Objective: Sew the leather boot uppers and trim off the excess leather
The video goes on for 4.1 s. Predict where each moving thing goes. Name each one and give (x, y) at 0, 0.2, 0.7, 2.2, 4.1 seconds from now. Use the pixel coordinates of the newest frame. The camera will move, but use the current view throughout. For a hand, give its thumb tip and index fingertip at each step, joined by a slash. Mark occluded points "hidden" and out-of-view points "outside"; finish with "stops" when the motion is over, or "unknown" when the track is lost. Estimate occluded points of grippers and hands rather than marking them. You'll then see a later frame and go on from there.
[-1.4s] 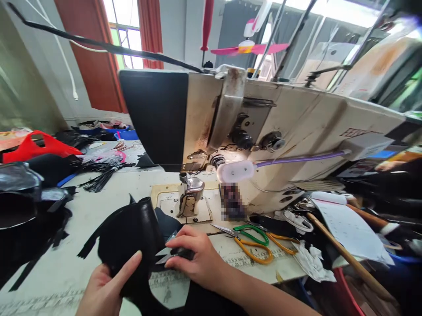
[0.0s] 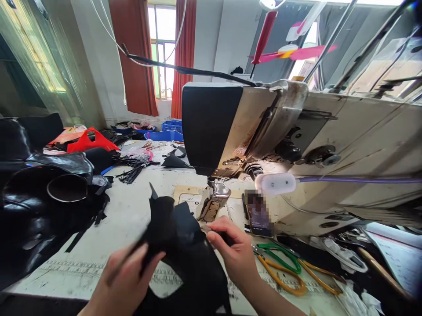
black leather boot upper: (181, 255) (184, 257) (180, 281) (179, 282) (138, 256)
small black-handled thread snips: (216, 233) (233, 225) (178, 274) (178, 276) (163, 261)
left hand: (162, 255)/(160, 252) (164, 283)/(175, 278) (161, 315)/(171, 309) (157, 306)/(168, 310) (133, 253)/(132, 259)
right hand: (209, 231)/(206, 230) (236, 228)/(233, 223) (178, 279)/(176, 271) (176, 281)/(174, 274) (165, 267)/(165, 259)

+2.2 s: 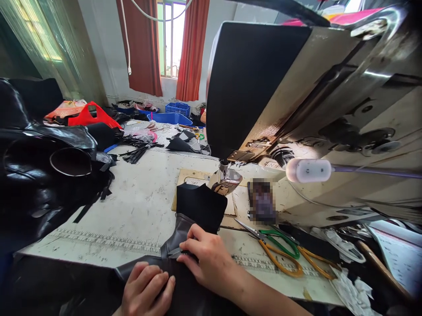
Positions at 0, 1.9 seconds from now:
black leather boot upper: (185, 259) (145, 233)
small black-handled thread snips: (183, 253) (171, 239)
left hand: (164, 278)/(174, 282) (141, 230)/(139, 235)
right hand: (182, 258)/(180, 251) (173, 245)/(172, 238)

